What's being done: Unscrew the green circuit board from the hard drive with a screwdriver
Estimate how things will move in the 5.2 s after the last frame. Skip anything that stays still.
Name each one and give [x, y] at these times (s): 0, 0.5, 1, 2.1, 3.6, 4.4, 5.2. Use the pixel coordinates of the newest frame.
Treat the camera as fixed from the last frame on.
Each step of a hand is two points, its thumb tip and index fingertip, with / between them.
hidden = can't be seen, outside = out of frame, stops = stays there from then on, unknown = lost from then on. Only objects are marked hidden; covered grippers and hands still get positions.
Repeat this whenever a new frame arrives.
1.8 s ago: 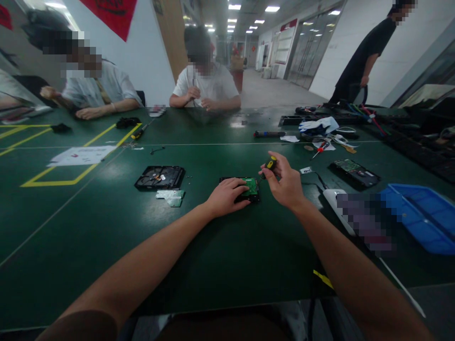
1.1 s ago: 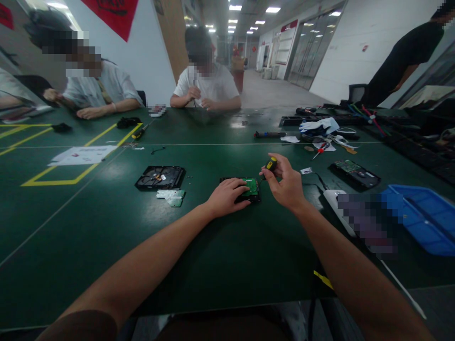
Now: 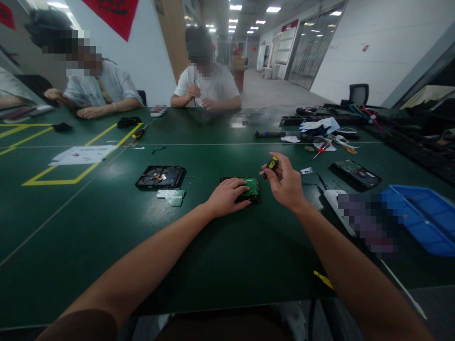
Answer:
right hand: [267, 170]/[270, 153] [261, 172]/[268, 156] [265, 171]/[263, 157] [260, 173]/[261, 159] [263, 172]/[263, 152] [262, 171]/[263, 156] [264, 171]/[263, 156]

